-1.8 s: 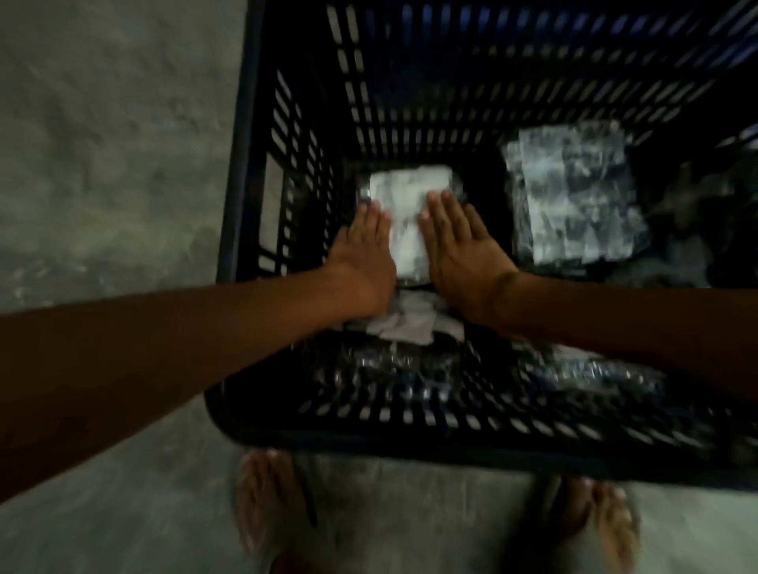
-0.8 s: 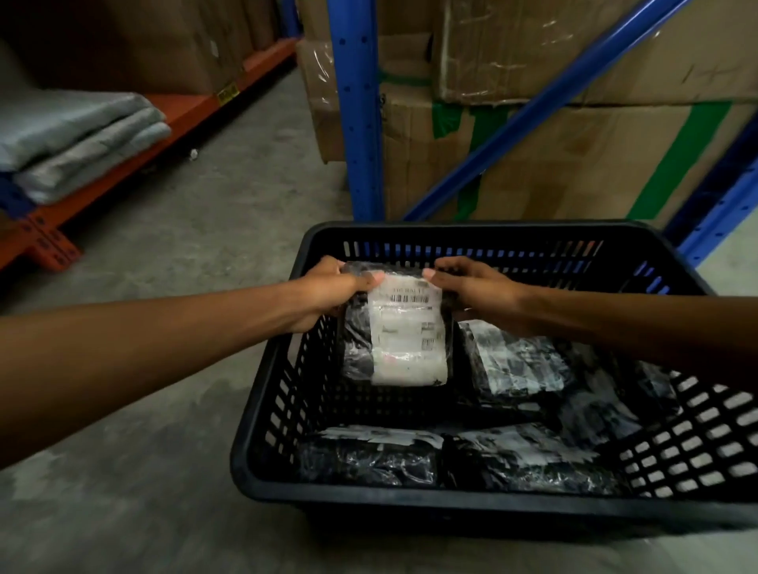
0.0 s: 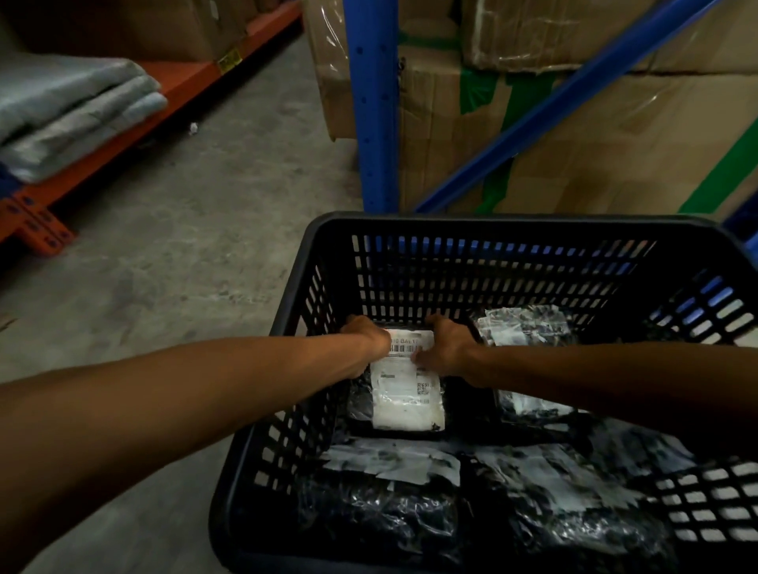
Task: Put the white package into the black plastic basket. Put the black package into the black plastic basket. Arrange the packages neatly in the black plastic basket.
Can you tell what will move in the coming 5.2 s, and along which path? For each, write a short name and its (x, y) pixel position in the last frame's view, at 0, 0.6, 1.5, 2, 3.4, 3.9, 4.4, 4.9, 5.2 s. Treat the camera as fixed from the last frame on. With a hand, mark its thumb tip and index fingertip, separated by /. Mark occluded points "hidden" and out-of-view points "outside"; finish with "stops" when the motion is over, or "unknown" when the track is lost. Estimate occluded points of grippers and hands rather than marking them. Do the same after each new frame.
small black package with white label: (398, 381) (406, 389) (409, 393) hidden hidden hidden hidden hidden hidden
black package with QR code label: (527, 337) (527, 337) (547, 345) (445, 378) (408, 424) stops
large black package with white label: (385, 497) (385, 497) (385, 497) (385, 497) (398, 475) (423, 353) (393, 339) stops
left hand: (374, 333)/(354, 324) (414, 377)/(414, 345) (501, 368)/(517, 327) (417, 317)/(413, 333) (346, 494)/(353, 460) (369, 238)/(380, 273) (384, 339)/(361, 294) (540, 432)/(538, 352) (492, 409)/(495, 355)
right hand: (416, 359)/(424, 327) (487, 365)/(467, 338) (587, 376)/(564, 333) (473, 366)/(469, 354) (428, 486)/(415, 478) (462, 319)/(460, 312) (410, 316)/(422, 323) (559, 415)/(538, 370) (570, 422)/(548, 369)

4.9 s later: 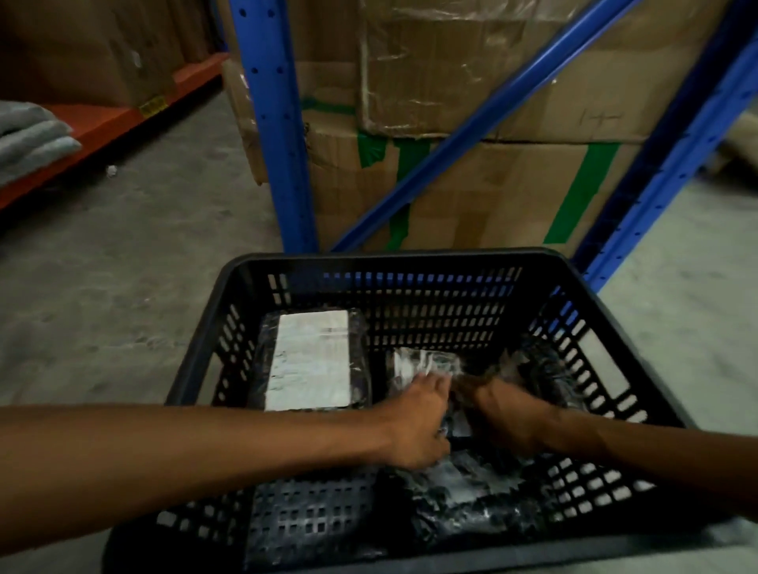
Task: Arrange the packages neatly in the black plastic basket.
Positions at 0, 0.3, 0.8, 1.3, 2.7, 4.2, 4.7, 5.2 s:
black package with wrinkled label: (424, 373) (424, 373) (440, 377) (470, 376) (474, 391) stops
black wrapped package with barcode label: (464, 497) (464, 497) (464, 497) (464, 497) (465, 495) (432, 376) stops
dark crinkled plastic package: (539, 379) (539, 379) (539, 379) (539, 379) (539, 379) (539, 379) (561, 397) (555, 408)
left hand: (440, 436)/(438, 367) (408, 424)/(410, 374) (398, 428)/(416, 370) (408, 291)/(408, 314) (384, 513)/(403, 492) (407, 360)/(387, 344) (539, 449)/(490, 390) (543, 447)/(518, 426)
right hand: (461, 421)/(445, 383) (474, 427)/(455, 382) (472, 413)/(453, 375) (478, 312)/(476, 304) (548, 518)/(473, 474) (463, 372)/(459, 351) (551, 416)/(514, 392) (552, 408)/(515, 396)

